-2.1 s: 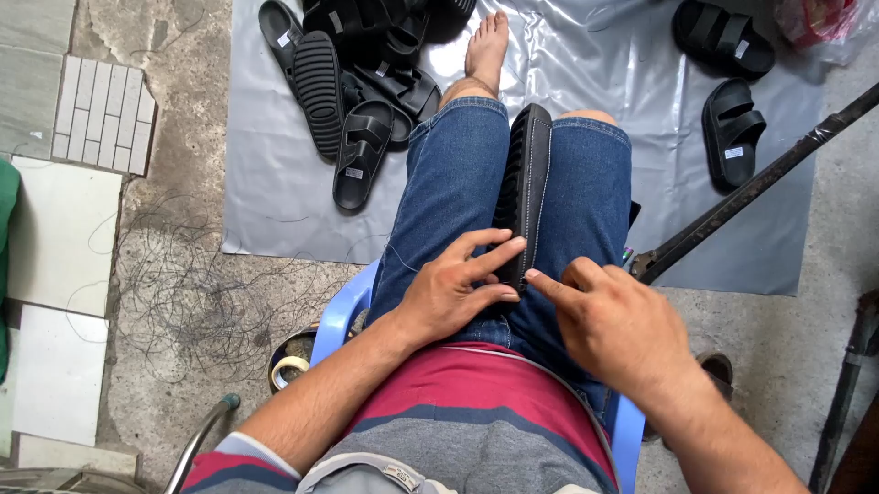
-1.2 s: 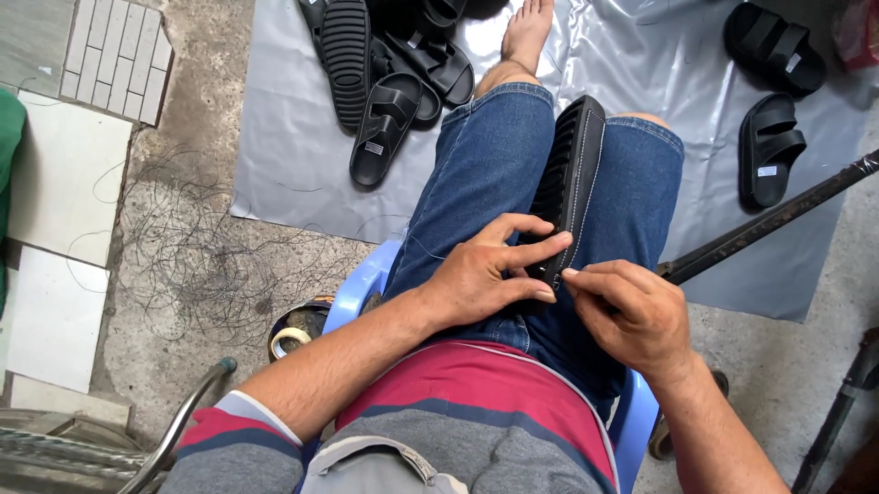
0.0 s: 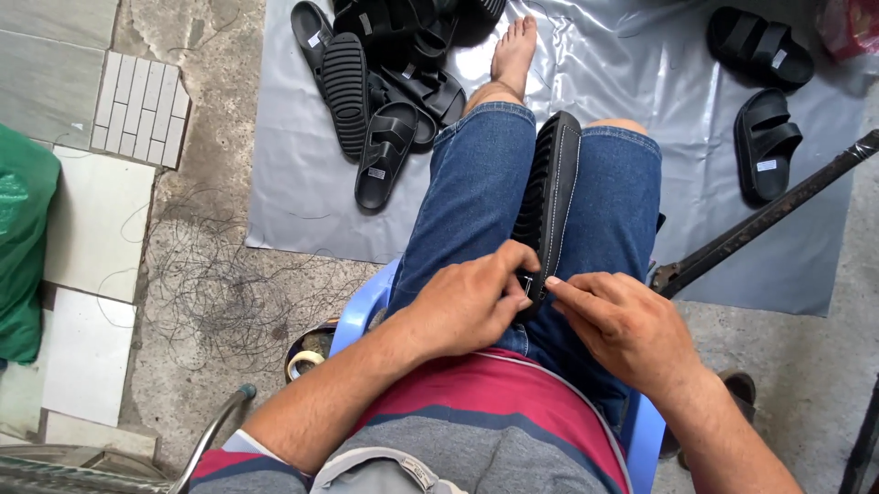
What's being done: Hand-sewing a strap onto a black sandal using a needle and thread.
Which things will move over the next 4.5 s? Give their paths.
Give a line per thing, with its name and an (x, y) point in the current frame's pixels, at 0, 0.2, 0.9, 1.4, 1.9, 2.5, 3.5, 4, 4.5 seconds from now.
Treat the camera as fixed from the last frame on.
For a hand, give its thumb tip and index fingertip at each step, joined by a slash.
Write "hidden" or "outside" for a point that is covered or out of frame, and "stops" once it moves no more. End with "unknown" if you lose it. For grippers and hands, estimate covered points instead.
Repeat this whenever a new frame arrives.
sewing awl needle: (541, 284) (555, 287) (608, 299) (551, 301) (558, 293) (566, 284) (543, 282) (542, 282) hidden
thin white thread: (529, 284) (537, 285) (570, 290) (538, 300) (582, 279) (541, 288) (514, 282) hidden hidden
left hand: (523, 305)/(534, 267) (501, 288)/(553, 265) (546, 297)/(554, 288) (521, 324)/(533, 314) (504, 319)/(514, 303) (483, 408)/(508, 419) (486, 268)/(498, 217) (532, 302)/(541, 239) (541, 301)/(545, 241)
right hand: (564, 306)/(548, 284) (584, 320)/(559, 295) (579, 312)/(578, 251) (542, 314)/(544, 309) (709, 269)/(686, 260) (550, 274)/(547, 266) (579, 300)/(553, 282) (585, 302)/(548, 280) (584, 311)/(550, 282)

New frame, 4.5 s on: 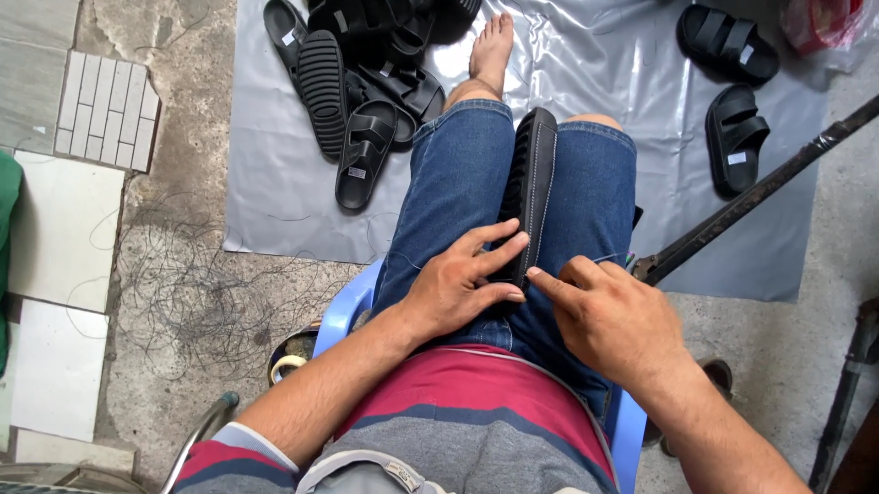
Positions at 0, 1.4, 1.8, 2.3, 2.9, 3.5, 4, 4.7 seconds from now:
sewing awl needle: hidden (530, 280) (556, 284) (592, 289) (571, 282) (549, 275) (563, 308) (533, 289)
thin white thread: hidden (513, 278) (564, 277) (538, 283) (586, 276) (523, 279) (534, 295) (403, 264)
left hand: (522, 295)/(525, 235) (503, 291)/(519, 263) (527, 303)/(538, 251) (515, 289)/(519, 280) (493, 312)/(507, 302) (475, 419)/(500, 431) (494, 309)/(524, 280) (522, 319)/(533, 248)
right hand: (565, 304)/(531, 276) (547, 300)/(534, 276) (633, 304)/(598, 265) (556, 277)/(553, 302) (795, 263)/(805, 257) (533, 270)/(533, 261) (547, 298)/(540, 291) (570, 306)/(545, 287)

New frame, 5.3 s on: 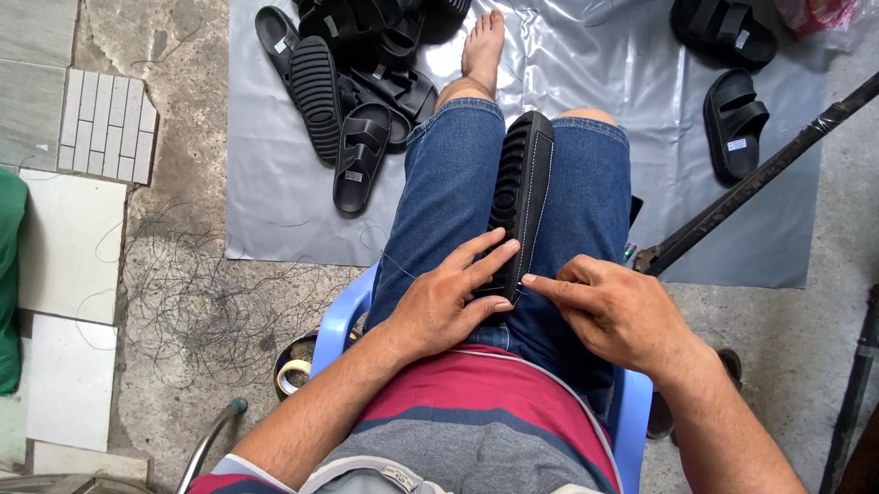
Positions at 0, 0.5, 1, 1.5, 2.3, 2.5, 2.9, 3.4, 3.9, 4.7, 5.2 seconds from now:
sewing awl needle: (521, 285) (523, 282) (526, 278) (517, 279) (502, 280) (512, 284) (533, 291) (559, 300) (563, 321) (549, 296) (541, 281)
thin white thread: (396, 262) (396, 262) (396, 262) (429, 268) (486, 277) (500, 284) (526, 298) (528, 293) (518, 307) (528, 297) (605, 255)
left hand: (508, 305)/(515, 242) (512, 302)/(513, 239) (523, 299)/(521, 236) (512, 304)/(510, 238) (477, 287)/(482, 254) (472, 300)/(525, 258) (496, 316)/(516, 260) (502, 289)/(506, 280) (508, 294)/(516, 289) (471, 297)/(488, 263) (461, 375)/(490, 374)
right hand: (564, 298)/(528, 284) (554, 300)/(526, 280) (543, 287)/(531, 277) (536, 295)/(528, 282) (530, 301)/(511, 286) (534, 305)/(512, 286) (587, 326)/(546, 283) (534, 316)/(525, 273) (524, 331)/(524, 328) (551, 305)/(543, 266) (520, 275)/(515, 265)

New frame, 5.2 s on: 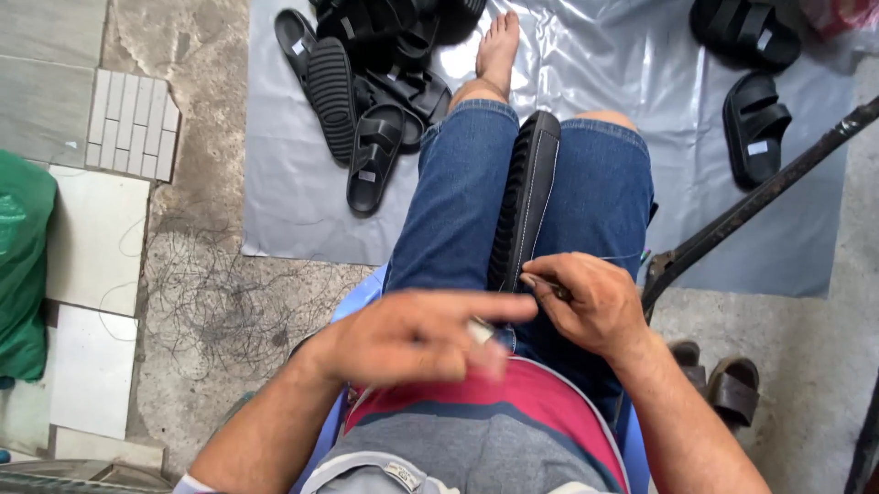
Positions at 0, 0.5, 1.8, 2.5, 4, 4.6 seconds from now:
sewing awl needle: (548, 284) (550, 293) (527, 280) (530, 277) hidden (538, 283)
thin white thread: (611, 258) (497, 284) (405, 262) (509, 281) (562, 291) (526, 293)
left hand: (464, 373)/(493, 373) (482, 287)/(505, 261) (518, 294)/(520, 234) (498, 284)/(507, 262) (535, 292)/(539, 280) (514, 314)/(522, 304)
right hand: (528, 277)/(522, 268) (532, 286)/(526, 277) (562, 298)/(531, 275) (550, 292)/(537, 278) (613, 297)/(572, 257) (533, 300)/(539, 296)

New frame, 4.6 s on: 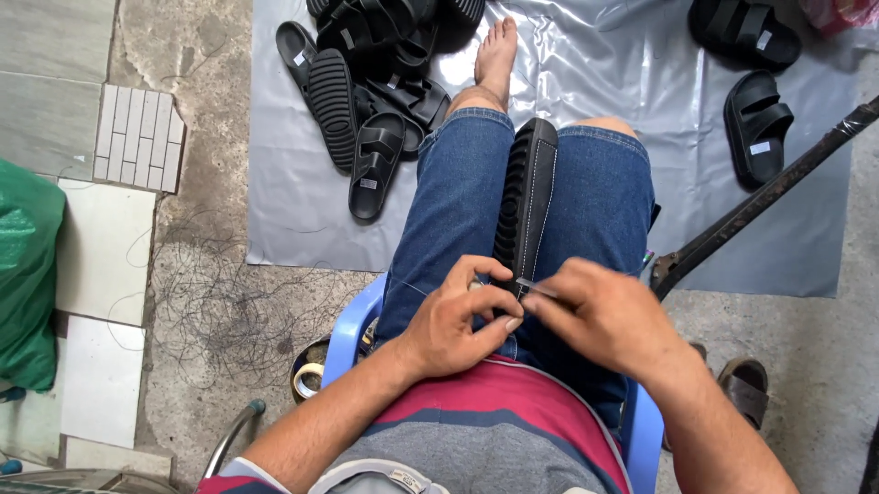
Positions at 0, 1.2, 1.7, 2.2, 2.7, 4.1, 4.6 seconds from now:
sewing awl needle: (536, 288) (554, 278) (552, 285) (528, 272) (526, 278) hidden hidden
thin white thread: (523, 299) (580, 202) stops
left hand: (512, 320)/(519, 311) (441, 346)/(484, 351) (486, 290)/(510, 263) (479, 270)/(486, 224) (512, 299)/(518, 237) (518, 308)/(514, 232) (521, 306)/(516, 243)
right hand: (531, 305)/(537, 302) (532, 276)/(530, 265) (530, 280)/(531, 271) (562, 295)/(537, 270) (566, 292)/(535, 276) (554, 291)/(526, 278) (562, 294)/(525, 274)

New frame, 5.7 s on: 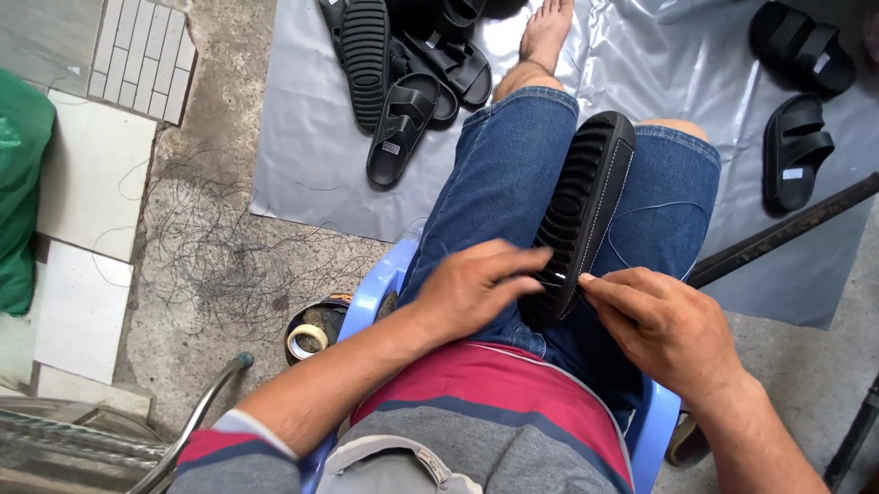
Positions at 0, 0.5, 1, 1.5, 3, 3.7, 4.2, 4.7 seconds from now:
sewing awl needle: (574, 280) (573, 282) hidden hidden (630, 302) (617, 302) (608, 302) (614, 292)
thin white thread: (637, 210) (641, 210) (612, 258) (590, 302) (647, 211) (628, 290) (560, 298) (571, 284)
left hand: (536, 285)/(549, 254) (548, 282)/(561, 279) (554, 293)/(605, 267) (572, 333)/(589, 262) (592, 287)/(601, 282) (553, 331)/(558, 325) (534, 293)/(544, 283) (561, 335)/(578, 262)
right hand: (594, 300)/(581, 279) (589, 305)/(580, 279) (616, 322)/(591, 283) (671, 336)/(632, 280) (594, 296)/(591, 268) outside (598, 301)/(597, 288) (595, 282)/(596, 273)

